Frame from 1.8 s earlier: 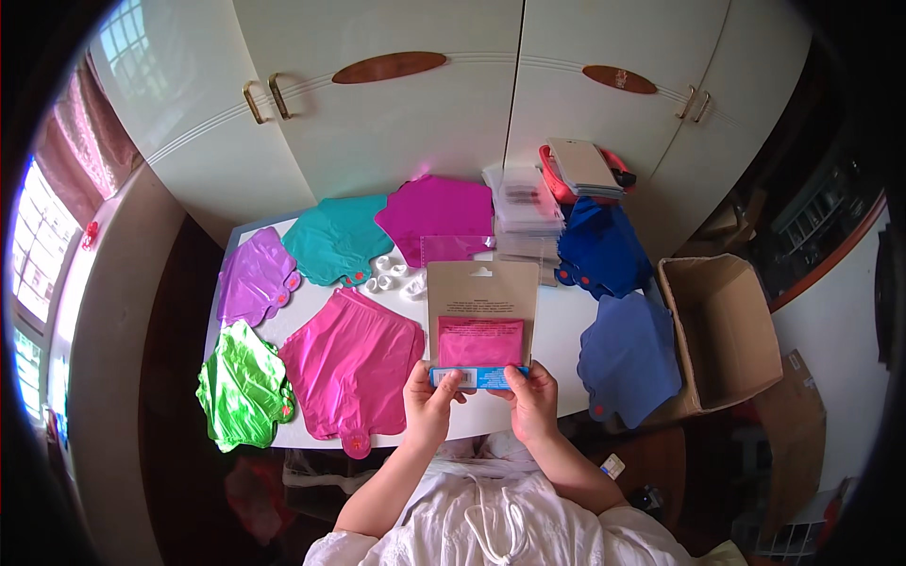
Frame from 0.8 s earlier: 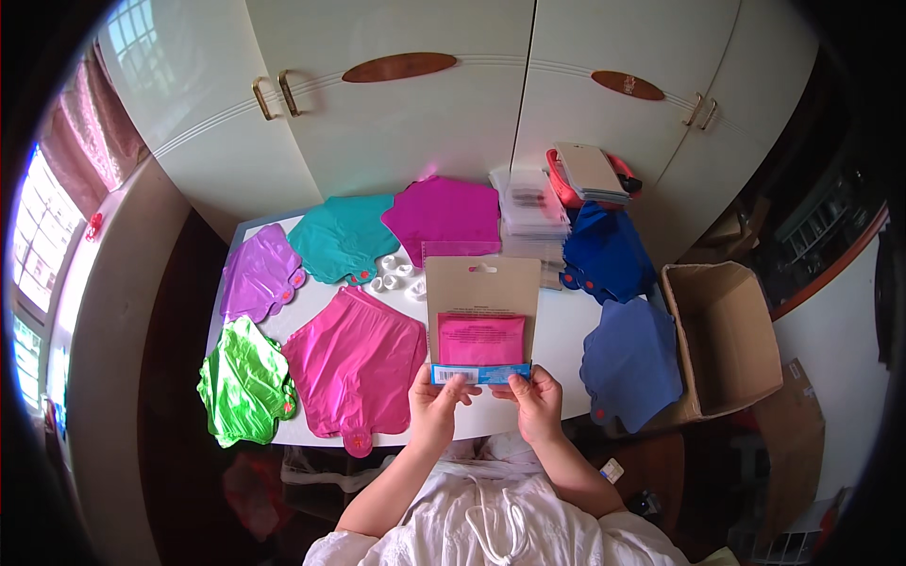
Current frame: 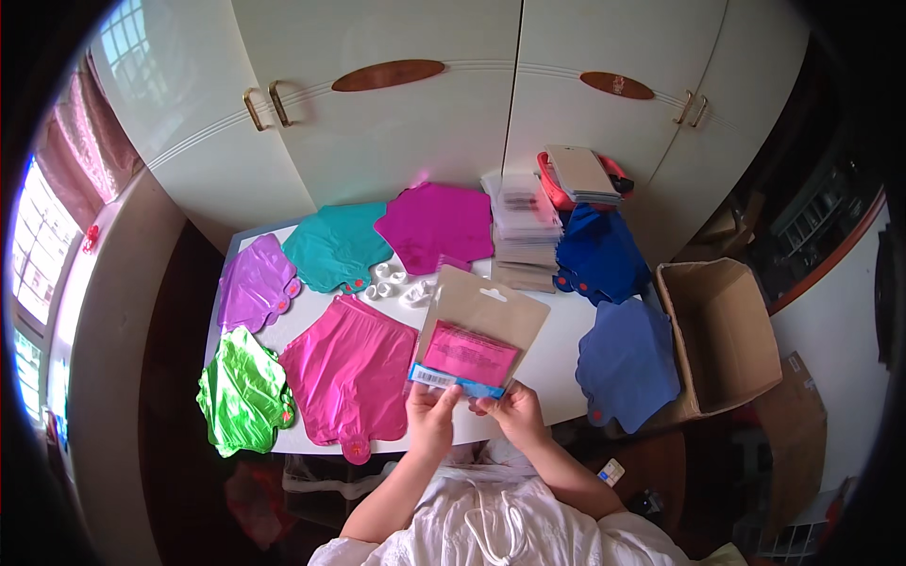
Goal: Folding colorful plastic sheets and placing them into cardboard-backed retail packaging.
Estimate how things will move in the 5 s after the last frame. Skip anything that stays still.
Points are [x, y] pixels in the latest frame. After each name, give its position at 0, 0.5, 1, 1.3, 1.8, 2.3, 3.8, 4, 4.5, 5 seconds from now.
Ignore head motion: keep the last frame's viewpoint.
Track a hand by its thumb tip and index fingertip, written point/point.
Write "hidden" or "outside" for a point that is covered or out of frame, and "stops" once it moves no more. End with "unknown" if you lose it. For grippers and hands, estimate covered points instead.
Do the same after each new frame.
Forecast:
cardboard-backed clear package with folded pink sheet: [477, 337] [462, 378] [462, 389] [468, 401] [457, 381] [492, 364] [484, 357] stops
left hand: [457, 388]/[444, 367] [418, 412]/[413, 411] [417, 407]/[414, 405] [420, 412]/[418, 408] [416, 403]/[409, 401] [455, 408]/[439, 376] [479, 410]/[485, 390] [478, 408]/[487, 386] [482, 404]/[485, 387] [475, 410]/[485, 389]
right hand: [482, 399]/[480, 389] [528, 363]/[524, 358] [546, 391]/[534, 387] [546, 398]/[536, 399] [545, 372]/[525, 365] [528, 340]/[529, 333] [491, 365]/[486, 333] [492, 365]/[490, 329] [576, 235]/[577, 221] [555, 175]/[556, 177]

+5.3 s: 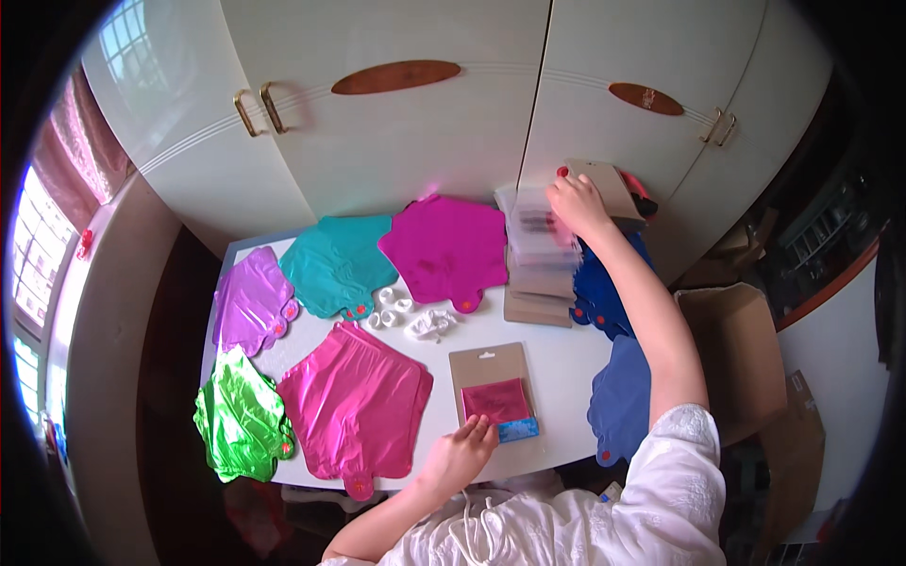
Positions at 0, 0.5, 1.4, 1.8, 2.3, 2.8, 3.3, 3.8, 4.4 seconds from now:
thin translucent plastic straw: hidden [527, 486] [544, 432] [539, 416] [543, 410] [539, 417] stops
left hand: [488, 442]/[489, 427] [482, 437]/[482, 431] [482, 446]/[486, 437] [481, 446]/[484, 437] [493, 454]/[498, 440] [524, 459]/[526, 452] [523, 460]/[523, 456] [431, 481]/[424, 474] [457, 460]/[454, 458]
right hand: [558, 201]/[556, 198] [532, 511]/[538, 509] [530, 457]/[528, 436] [533, 441]/[525, 424] [531, 439]/[523, 423] [538, 435]/[524, 423] [539, 445]/[524, 427] [528, 476]/[518, 439] [521, 452]/[528, 444]

